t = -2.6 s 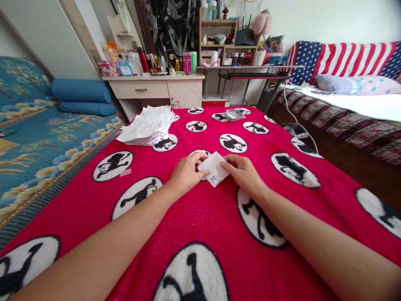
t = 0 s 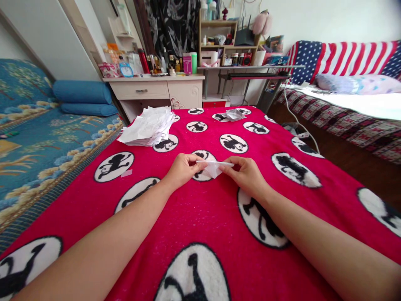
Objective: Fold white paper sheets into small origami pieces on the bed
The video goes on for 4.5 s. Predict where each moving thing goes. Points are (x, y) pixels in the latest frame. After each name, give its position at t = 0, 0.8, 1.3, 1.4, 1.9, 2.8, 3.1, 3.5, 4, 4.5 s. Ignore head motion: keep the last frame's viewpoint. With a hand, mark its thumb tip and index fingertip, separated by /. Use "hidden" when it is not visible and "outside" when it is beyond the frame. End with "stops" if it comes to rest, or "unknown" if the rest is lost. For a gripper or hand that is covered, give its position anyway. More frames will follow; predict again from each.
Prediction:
folded white paper boat: (214, 168) (220, 163) (222, 165) (219, 158) (215, 167) (217, 169) (217, 169) (219, 169) (216, 171) (221, 160)
left hand: (209, 165)/(208, 167) (202, 152)/(202, 164) (214, 166)/(218, 162) (211, 163)/(214, 161) (206, 161)/(211, 163) (207, 165)/(216, 157) (209, 170)/(219, 156) (212, 170)/(216, 157) (214, 170)/(215, 159) (213, 165)/(211, 144)
right hand: (221, 167)/(222, 171) (229, 155)/(234, 168) (228, 155)/(233, 170) (230, 151)/(230, 171) (220, 161)/(222, 170) (220, 166)/(221, 170) (221, 166)/(222, 169) (220, 168)/(220, 162) (215, 167)/(218, 168) (228, 162)/(226, 156)

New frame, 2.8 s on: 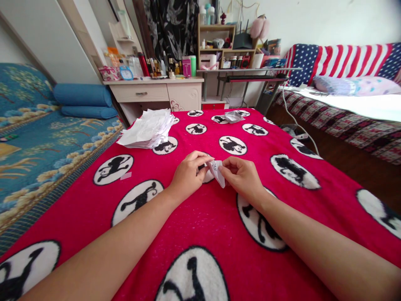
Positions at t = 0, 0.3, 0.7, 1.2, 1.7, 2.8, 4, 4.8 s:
folded white paper boat: (216, 171) (216, 171) (217, 171) (215, 173) (220, 162) (214, 169) (219, 172) (212, 165)
left hand: (206, 168)/(215, 160) (208, 172)/(218, 158) (211, 172)/(215, 159) (213, 172)/(214, 161) (212, 167)/(209, 147) (217, 167)/(218, 157) (216, 178)/(221, 180) (214, 168)/(209, 154)
right hand: (219, 168)/(220, 172) (220, 168)/(221, 171) (218, 170)/(219, 164) (214, 169)/(217, 170) (226, 164)/(225, 158) (217, 167)/(214, 169) (218, 173)/(225, 178) (216, 165)/(218, 171)

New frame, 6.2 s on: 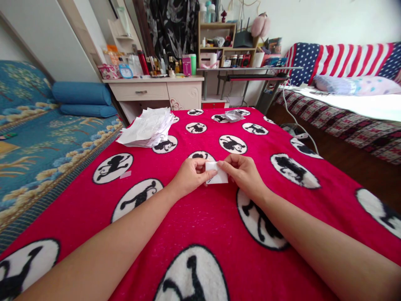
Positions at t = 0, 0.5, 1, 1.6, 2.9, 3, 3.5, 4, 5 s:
folded white paper boat: (217, 173) (214, 171) (208, 164) (211, 169) (215, 167) (214, 166) (212, 165) (215, 165) (209, 166)
left hand: (219, 172)/(215, 172) (216, 168)/(211, 170) (206, 155)/(205, 153) (213, 162)/(220, 158) (202, 160)/(209, 160) (202, 160)/(208, 160) (206, 166)/(208, 165) (202, 166)/(201, 168) (204, 166)/(212, 156)
right hand: (218, 162)/(225, 171) (219, 161)/(224, 170) (212, 171)/(217, 181) (216, 164)/(217, 168) (223, 159)/(224, 162) (224, 158)/(226, 160) (218, 161)/(221, 155) (231, 160)/(226, 161) (219, 163)/(219, 157)

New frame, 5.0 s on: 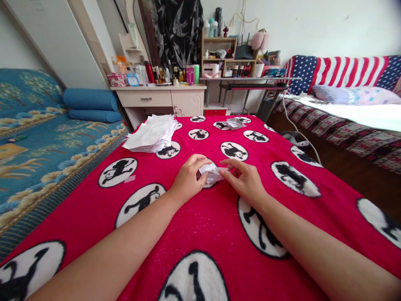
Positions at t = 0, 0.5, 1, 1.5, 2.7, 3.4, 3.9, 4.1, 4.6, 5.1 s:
folded white paper boat: (211, 172) (211, 172) (211, 168) (214, 162) (217, 153) (217, 151) (217, 151) (217, 151) (217, 149) (235, 118)
left hand: (206, 173)/(214, 163) (202, 170)/(207, 168) (202, 170)/(209, 168) (206, 170)/(210, 165) (204, 174)/(209, 168) stops
right hand: (221, 170)/(220, 164) (222, 173)/(218, 175) (221, 173)/(219, 175) (226, 170)/(222, 166) (225, 173)/(223, 161) (228, 166)/(227, 156) (243, 130)/(245, 124) (240, 123)/(242, 118) (218, 152)/(221, 151) (240, 119)/(244, 117)

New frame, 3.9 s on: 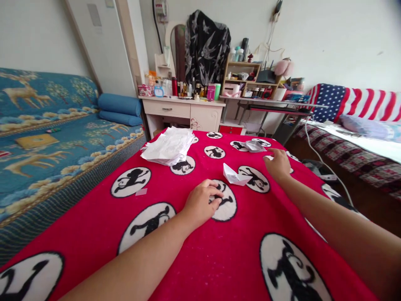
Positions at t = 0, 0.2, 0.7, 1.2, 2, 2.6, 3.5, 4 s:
folded white paper boat: (236, 176) (236, 176) (236, 176) (258, 143) (249, 148) (248, 147) (250, 146) (250, 154)
stack of folded paper boats: (254, 146) (254, 146) (254, 146) (254, 146) (254, 146) (248, 150) (250, 148) (250, 155)
right hand: (265, 157)/(267, 151) (261, 148)/(265, 143) (236, 178)/(239, 176) (263, 144)/(266, 143) (255, 150)/(257, 149) (254, 148)/(256, 145) (256, 146)/(258, 143) (258, 154)/(258, 152)

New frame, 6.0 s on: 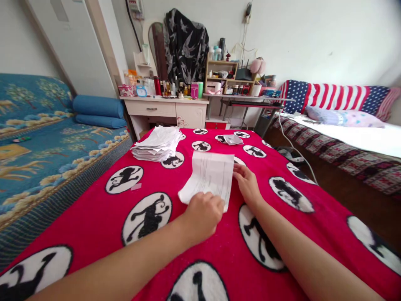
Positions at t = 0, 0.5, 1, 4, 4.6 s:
white printed paper sheet: (209, 177) (209, 181) (206, 198) (222, 203) (224, 198)
left hand: (216, 206)/(221, 203) (233, 221)/(229, 208) (193, 173)/(198, 177) unknown
right hand: (232, 172)/(229, 165) (225, 176)/(226, 166) (226, 199)/(217, 196) (228, 193)/(222, 187) (231, 191)/(226, 182)

